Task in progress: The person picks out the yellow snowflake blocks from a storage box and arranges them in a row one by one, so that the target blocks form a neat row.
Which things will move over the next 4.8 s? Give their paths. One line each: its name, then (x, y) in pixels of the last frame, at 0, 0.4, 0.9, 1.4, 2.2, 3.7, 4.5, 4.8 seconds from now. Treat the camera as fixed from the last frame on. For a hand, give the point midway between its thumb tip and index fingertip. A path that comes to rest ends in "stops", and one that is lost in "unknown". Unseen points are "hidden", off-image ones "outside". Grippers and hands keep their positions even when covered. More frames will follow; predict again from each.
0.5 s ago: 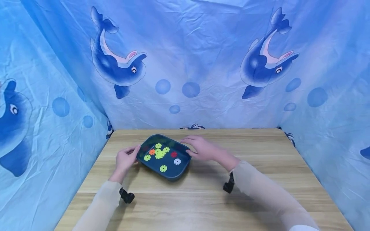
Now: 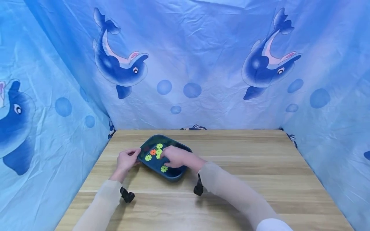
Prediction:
yellow snowflake block: (164, 169) (163, 169) (163, 169) (169, 154) (183, 142) (202, 143) (206, 148) (206, 150)
right hand: (158, 164) (156, 168) (156, 169) (163, 157) (177, 146) (197, 147) (201, 151) (201, 154)

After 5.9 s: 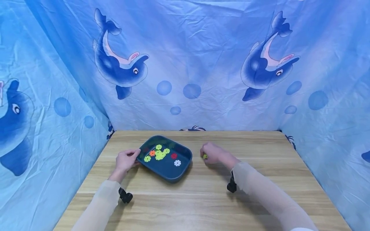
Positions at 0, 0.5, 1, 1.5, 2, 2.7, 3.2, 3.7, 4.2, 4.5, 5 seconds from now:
yellow snowflake block: (158, 153) (158, 153) (158, 153) (158, 153) (158, 153) (158, 153) (157, 153) (158, 153) (159, 152) (160, 151) (164, 142)
right hand: (201, 160) (201, 161) (200, 158) (191, 143) (173, 138) (155, 148) (152, 157) (153, 160) (156, 158) (155, 155) (158, 145)

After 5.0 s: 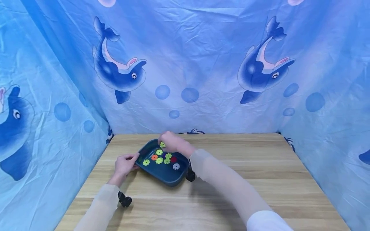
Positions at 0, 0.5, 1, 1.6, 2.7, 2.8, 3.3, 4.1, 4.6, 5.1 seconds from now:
yellow snowflake block: (162, 145) (171, 141) (179, 140) (188, 141) (199, 145) (200, 145) (204, 148) (210, 153) (212, 157) (211, 159)
right hand: (156, 148) (165, 144) (172, 143) (182, 144) (193, 147) (194, 147) (199, 150) (205, 156) (208, 161) (208, 162)

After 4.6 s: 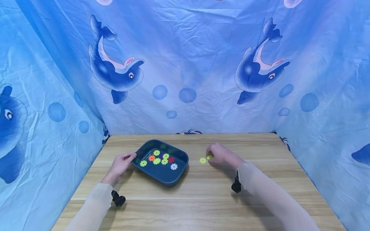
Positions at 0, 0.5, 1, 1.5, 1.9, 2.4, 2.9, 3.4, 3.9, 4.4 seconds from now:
right hand: (205, 161) (205, 162) (205, 163) (202, 159) (189, 150) (167, 150) (160, 161) (162, 164) stops

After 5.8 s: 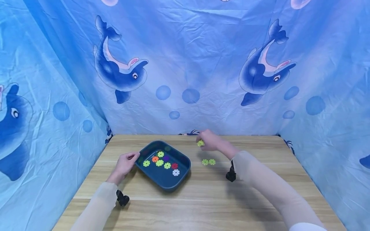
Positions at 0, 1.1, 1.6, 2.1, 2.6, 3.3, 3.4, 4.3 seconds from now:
yellow snowflake block: (201, 143) (217, 149) (218, 152) (220, 156) (220, 158) (220, 160) stops
right hand: (196, 145) (212, 152) (214, 155) (216, 158) (216, 161) (215, 162) stops

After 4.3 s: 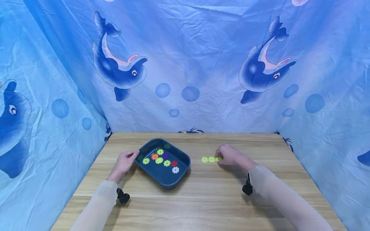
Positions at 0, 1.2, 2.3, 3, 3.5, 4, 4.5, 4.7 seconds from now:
yellow snowflake block: (167, 163) (167, 163) (167, 163) (167, 164) (167, 165) (170, 160) (175, 145) (180, 142)
right hand: (214, 162) (173, 144) (160, 161) (162, 166) (162, 167) (164, 164) (169, 148) (175, 144)

